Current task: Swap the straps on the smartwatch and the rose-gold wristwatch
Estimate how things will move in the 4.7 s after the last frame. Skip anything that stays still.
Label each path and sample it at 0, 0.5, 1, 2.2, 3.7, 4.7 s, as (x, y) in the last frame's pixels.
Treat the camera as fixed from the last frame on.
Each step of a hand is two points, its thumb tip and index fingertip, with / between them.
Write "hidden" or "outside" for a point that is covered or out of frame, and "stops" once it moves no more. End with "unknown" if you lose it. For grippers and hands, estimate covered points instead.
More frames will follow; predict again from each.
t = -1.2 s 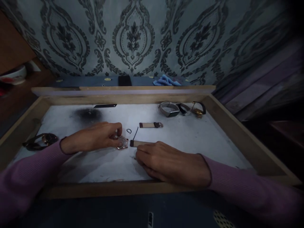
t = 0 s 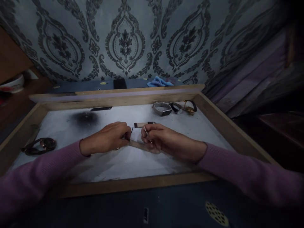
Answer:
rose-gold watch case: (117, 148) (117, 148) (117, 148) (123, 134) (125, 135) (120, 129)
long brown strap with beige lining: (143, 146) (136, 142) (137, 139) (139, 130) (137, 137) (134, 131)
silver spring bar tool: (148, 136) (142, 133) hidden (154, 136) (150, 143) hidden
left hand: (127, 142)/(127, 141) (129, 140)/(126, 141) (127, 135)/(125, 133) (128, 133)/(124, 140) (131, 134)/(132, 137) (127, 127)/(126, 133)
right hand: (146, 139)/(147, 137) (136, 138)/(137, 141) (133, 138)/(134, 142) (135, 126)/(132, 130) (131, 132)/(139, 141) (133, 129)/(132, 131)

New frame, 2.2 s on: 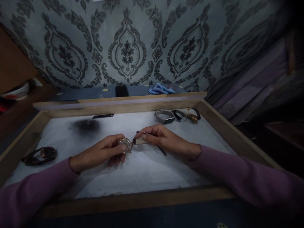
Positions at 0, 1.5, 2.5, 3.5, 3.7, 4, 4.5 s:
rose-gold watch case: (125, 146) (127, 146) (123, 140) (121, 144) (122, 146) stops
long brown strap with beige lining: (142, 141) (139, 148) (137, 142) (137, 141) (136, 142) (134, 144) (134, 144)
silver spring bar tool: (158, 147) (153, 155) hidden hidden hidden hidden hidden
left hand: (130, 144)/(126, 151) (133, 146)/(134, 149) (129, 139)/(129, 144) (133, 149)/(127, 150) (132, 151)/(129, 153) (132, 152)/(130, 154) (131, 153)/(128, 155)
right hand: (137, 137)/(134, 141) (133, 143)/(141, 152) (136, 140)/(134, 141) (137, 138)/(132, 140) (136, 139)/(131, 141) (135, 141)/(129, 144) (135, 142)/(129, 144)

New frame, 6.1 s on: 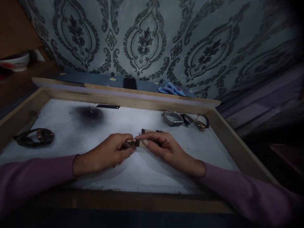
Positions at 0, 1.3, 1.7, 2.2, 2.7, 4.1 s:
rose-gold watch case: (129, 144) (129, 145) (128, 143) (128, 140) (128, 139) (129, 138)
long brown strap with beige lining: (141, 144) (141, 145) (141, 145) (141, 143) (141, 143) (148, 146)
left hand: (136, 151)/(132, 153) (137, 151)/(134, 153) (138, 150)/(133, 150) (142, 148)/(133, 149) (143, 145)/(131, 149) (141, 145)/(129, 146)
right hand: (142, 141)/(133, 141) (143, 143)/(132, 142) (142, 143)/(134, 142) (142, 142)/(141, 143) (142, 141)/(141, 143) (144, 130)/(139, 138)

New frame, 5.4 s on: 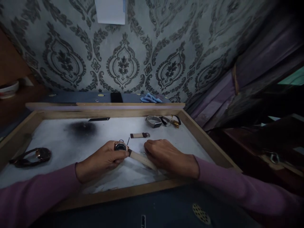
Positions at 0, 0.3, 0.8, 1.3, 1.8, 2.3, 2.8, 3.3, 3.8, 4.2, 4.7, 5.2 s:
long brown strap with beige lining: (143, 160) (141, 159) (141, 154) (138, 150) (139, 151) (137, 151) stops
silver spring bar tool: hidden (138, 143) (130, 138) (131, 141) hidden hidden hidden hidden hidden hidden hidden hidden
left hand: (132, 154)/(123, 158) (130, 152)/(123, 155) (129, 150)/(124, 151) stops
right hand: (150, 152)/(149, 154) (139, 147)/(138, 145) (132, 138)/(130, 141) (131, 140)/(130, 146) (129, 141)/(132, 148) (129, 143)/(132, 154) (128, 145)/(131, 151) (128, 145)/(130, 150) (129, 143)/(131, 149) (129, 143)/(131, 149) (129, 143)/(130, 149) (129, 143)/(130, 152)

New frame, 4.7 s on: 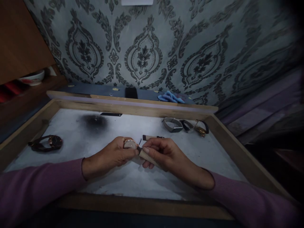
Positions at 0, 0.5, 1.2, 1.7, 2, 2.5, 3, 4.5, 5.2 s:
left hand: (141, 153)/(136, 155) (140, 153)/(135, 155) (144, 152)/(134, 155) (146, 148)/(134, 154) (145, 149)/(134, 154) (145, 150)/(135, 155) (145, 151)/(137, 155) (146, 152)/(137, 156) (145, 149)/(137, 153)
right hand: (141, 148)/(142, 155) (142, 148)/(141, 158) (142, 149)/(146, 159) (144, 148)/(146, 159) (143, 149)/(146, 159) (144, 150)/(147, 161) (144, 151)/(147, 162) (142, 152)/(146, 164) (144, 151)/(147, 161)

